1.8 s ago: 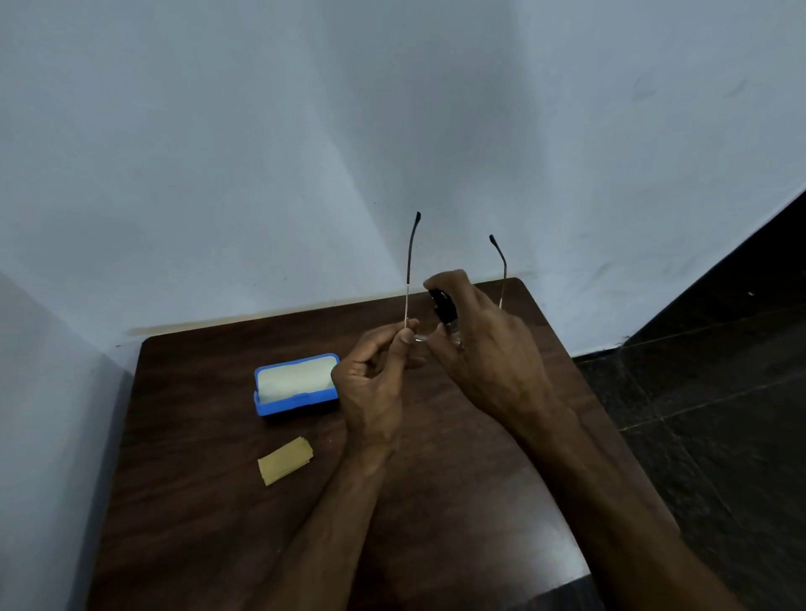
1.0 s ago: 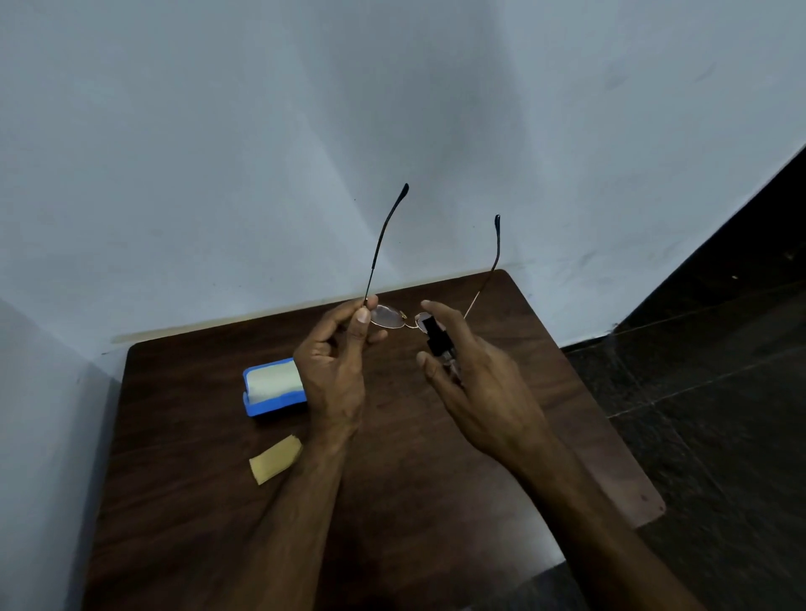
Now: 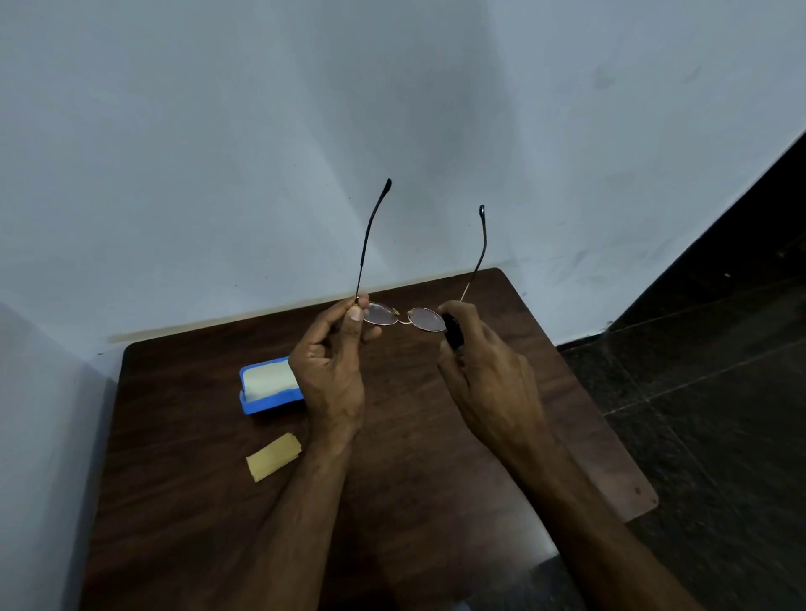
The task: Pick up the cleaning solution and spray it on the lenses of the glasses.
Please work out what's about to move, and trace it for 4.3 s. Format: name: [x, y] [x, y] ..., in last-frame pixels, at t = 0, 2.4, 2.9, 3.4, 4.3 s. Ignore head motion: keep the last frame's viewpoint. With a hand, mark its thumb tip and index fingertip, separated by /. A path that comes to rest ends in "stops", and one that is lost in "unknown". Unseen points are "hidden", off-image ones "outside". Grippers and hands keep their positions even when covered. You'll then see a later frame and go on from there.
thin metal-framed glasses: [403, 319] hidden [402, 308] [390, 305] [331, 342]
small clear spray bottle with black top: [456, 341] hidden [478, 240] [464, 226] [404, 333]

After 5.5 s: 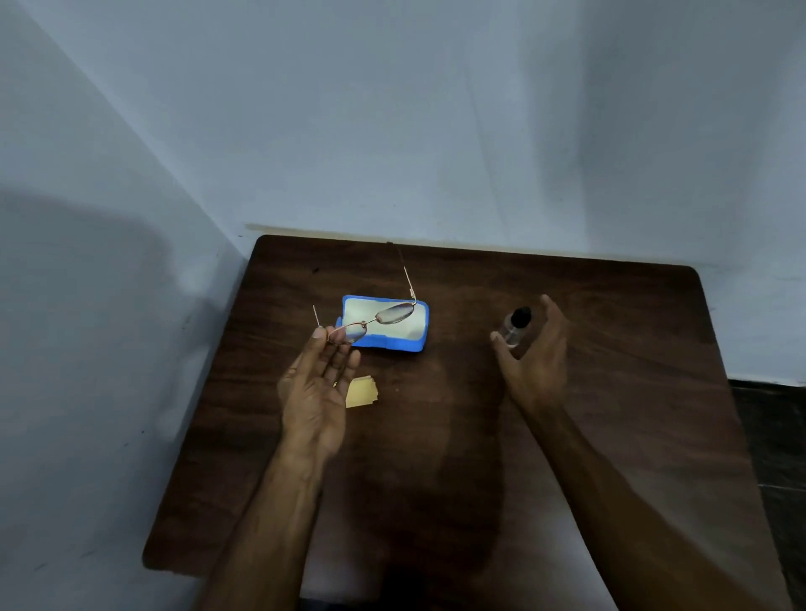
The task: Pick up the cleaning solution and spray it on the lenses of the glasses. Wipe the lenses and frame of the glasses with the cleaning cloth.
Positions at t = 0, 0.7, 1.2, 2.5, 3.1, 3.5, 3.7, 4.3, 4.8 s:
thin metal-framed glasses: [371, 321] [306, 325] [308, 329] [324, 306] [356, 287] [354, 285] [366, 281] [373, 283] [371, 287]
yellow cleaning cloth: [360, 392] [360, 392] [335, 395] [359, 354] [303, 307] [308, 306] [326, 301] [309, 313] [318, 316]
left hand: [329, 334]/[337, 331] [265, 337]/[274, 335] [268, 335]/[277, 334] [285, 312]/[294, 311] [309, 297]/[340, 300] [307, 296]/[342, 302] [314, 301]/[348, 298] stops
right hand: [497, 335]/[546, 300] [371, 375]/[372, 355] [339, 398]/[337, 369] [366, 345]/[371, 333] [319, 332]/[318, 314] [326, 331]/[323, 309] [340, 318]/[343, 295] [329, 331]/[328, 307] [335, 327]/[339, 303]

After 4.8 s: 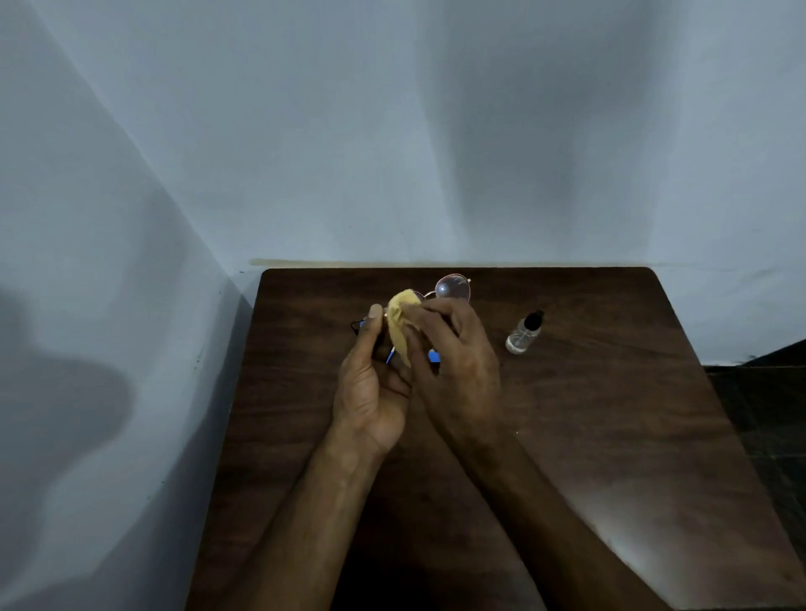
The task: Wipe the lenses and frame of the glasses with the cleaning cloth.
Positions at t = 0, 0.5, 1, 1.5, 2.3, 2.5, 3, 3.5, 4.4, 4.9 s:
thin metal-framed glasses: [429, 295] [424, 291] [410, 299] [408, 333] [376, 318] [369, 320] [399, 319] [410, 316] [415, 297] [425, 316]
yellow cleaning cloth: [402, 320] [404, 320] [394, 316] [401, 350] [389, 363] [382, 367] [382, 350] [389, 339] [387, 311] [394, 328]
left hand: [380, 313]/[402, 310] [376, 312]/[398, 309] [373, 315]/[398, 313] [387, 336]/[390, 339] [375, 344]/[376, 339] [368, 346]/[371, 340] [367, 334]/[369, 326] [376, 335]/[379, 322] [374, 316]/[372, 292] [381, 316]/[374, 298]
right hand: [412, 329]/[412, 308] [418, 320]/[418, 299] [409, 314]/[408, 290] [419, 343]/[408, 327] [386, 340]/[383, 332] [381, 344]/[377, 337] [381, 330]/[392, 324] [393, 331]/[402, 324] [397, 305]/[400, 300] [396, 308]/[397, 302]

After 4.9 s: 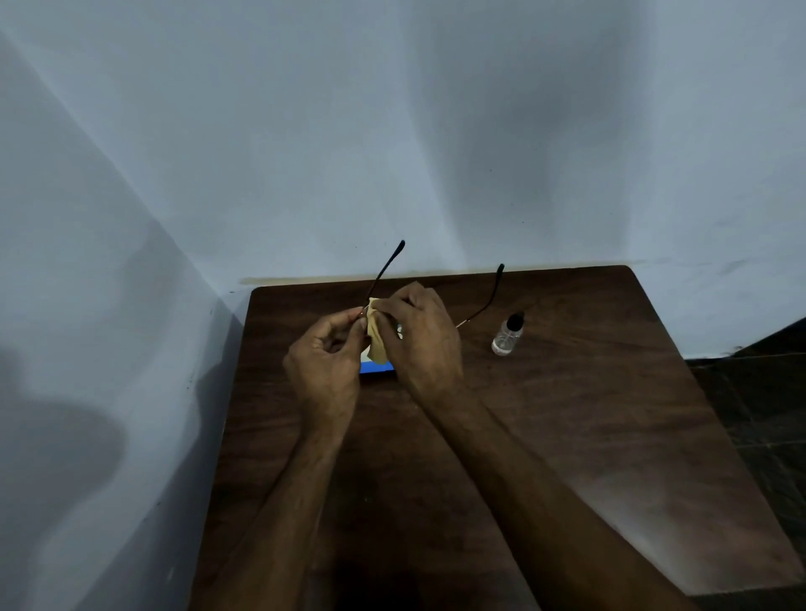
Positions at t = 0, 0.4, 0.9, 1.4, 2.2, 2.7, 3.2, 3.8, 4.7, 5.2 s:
thin metal-framed glasses: [405, 320] [397, 313] [397, 318] [392, 318] [393, 321] [386, 349] [361, 353] [362, 348] [355, 347] [332, 340]
yellow cleaning cloth: [377, 334] [380, 336] [370, 337] [371, 342] [369, 346] [374, 333] [389, 345] [385, 350] [397, 342] [390, 357]
left hand: [363, 323]/[356, 306] [362, 327]/[352, 311] [360, 333]/[353, 315] [354, 331]/[346, 315] [357, 334]/[353, 317] [362, 330]/[355, 314] [375, 332]/[365, 308] [376, 332]/[373, 306] [354, 326]/[356, 315] [328, 316]/[338, 305]
right hand: [377, 315]/[379, 308] [391, 334]/[392, 321] [370, 323]/[367, 299] [374, 339]/[372, 310] [371, 323]/[364, 315] [390, 315]/[381, 314] [380, 328]/[388, 319] [383, 326]/[387, 321] [388, 333]/[386, 324] [396, 357]/[401, 345]

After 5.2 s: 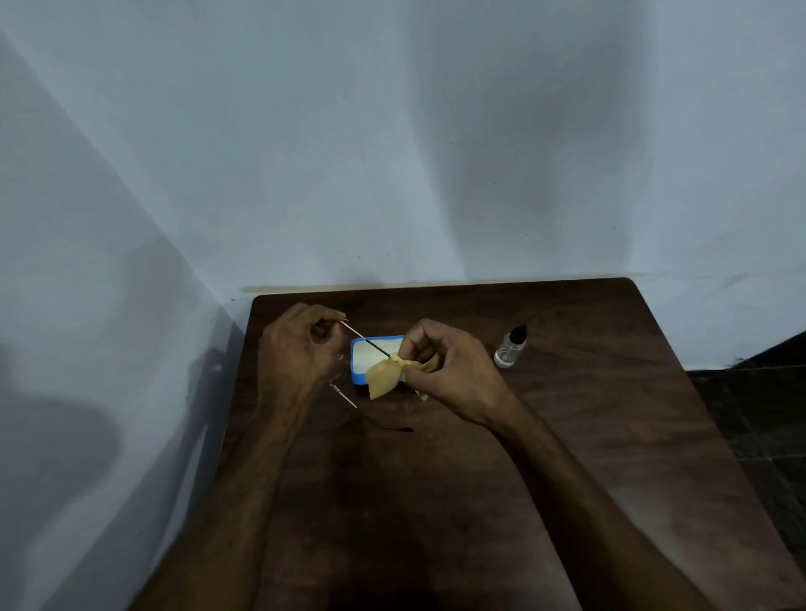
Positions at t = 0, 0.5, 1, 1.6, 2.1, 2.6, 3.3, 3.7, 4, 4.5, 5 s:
thin metal-framed glasses: [335, 354] [340, 356] [371, 364] [370, 367] [360, 384] [371, 385] [375, 366] [380, 347] [395, 328] [402, 328] [413, 325]
yellow cleaning cloth: [394, 373] [407, 371] [396, 348] [408, 360] [455, 336] [410, 370] [396, 378] [406, 362] [403, 350] [426, 348] [420, 354]
left hand: [331, 329]/[341, 318] [332, 326]/[341, 313] [384, 348]/[383, 325] [365, 342]/[365, 327] [347, 354]/[344, 345] [351, 355]/[349, 347] [356, 333]/[356, 327] [365, 307]/[371, 311] [373, 317]/[379, 317] [407, 333]/[401, 335] [408, 327]/[410, 326]
right hand: [400, 373]/[405, 361] [418, 364]/[419, 351] [391, 337]/[393, 333] [415, 346]/[411, 340] [473, 326]/[455, 321] [406, 354]/[403, 350] [373, 382]/[390, 364] [391, 363]/[394, 353] [397, 347]/[397, 338] [409, 349]/[411, 337] [432, 345]/[418, 335]

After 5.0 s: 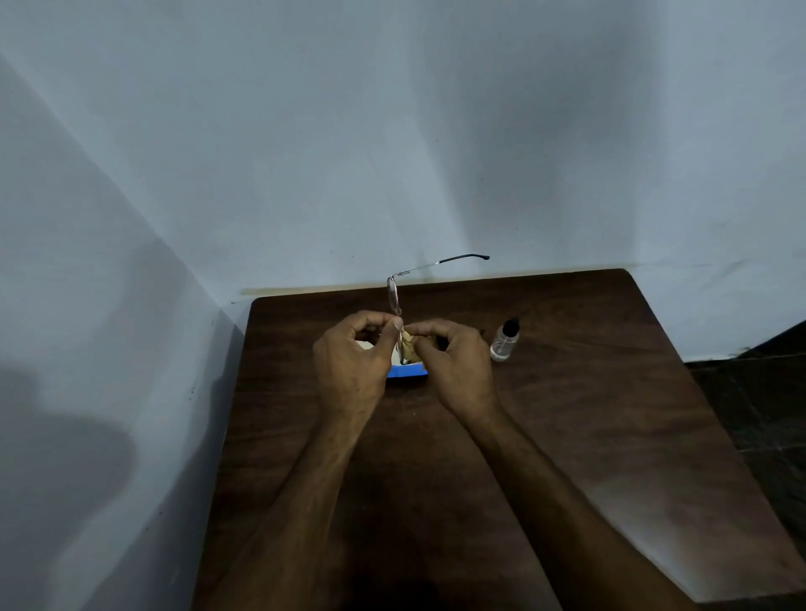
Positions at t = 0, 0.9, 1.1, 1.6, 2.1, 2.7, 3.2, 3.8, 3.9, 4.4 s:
thin metal-framed glasses: [399, 319] [396, 313] [387, 310] [394, 311] [393, 310] [388, 314] [386, 316] [387, 342] [385, 344] [395, 340]
yellow cleaning cloth: [408, 346] [421, 328] [414, 336] [415, 315] [412, 316] [413, 332] [411, 328] [421, 349] [420, 349] [411, 349]
left hand: [394, 320]/[396, 319] [390, 316]/[393, 315] [381, 311]/[384, 311] [388, 315]/[392, 315] [390, 313]/[391, 315] [383, 315]/[382, 317] [382, 317]/[381, 317] [388, 342]/[391, 342] [388, 345]/[391, 344] [406, 339]/[406, 340]
right hand: [419, 337]/[405, 328] [408, 327]/[412, 321] [409, 340]/[410, 333] [416, 324]/[417, 316] [414, 322]/[416, 320] [414, 337]/[417, 333] [412, 332]/[415, 333] [423, 346]/[425, 346] [425, 351]/[426, 350] [420, 359]/[423, 353]

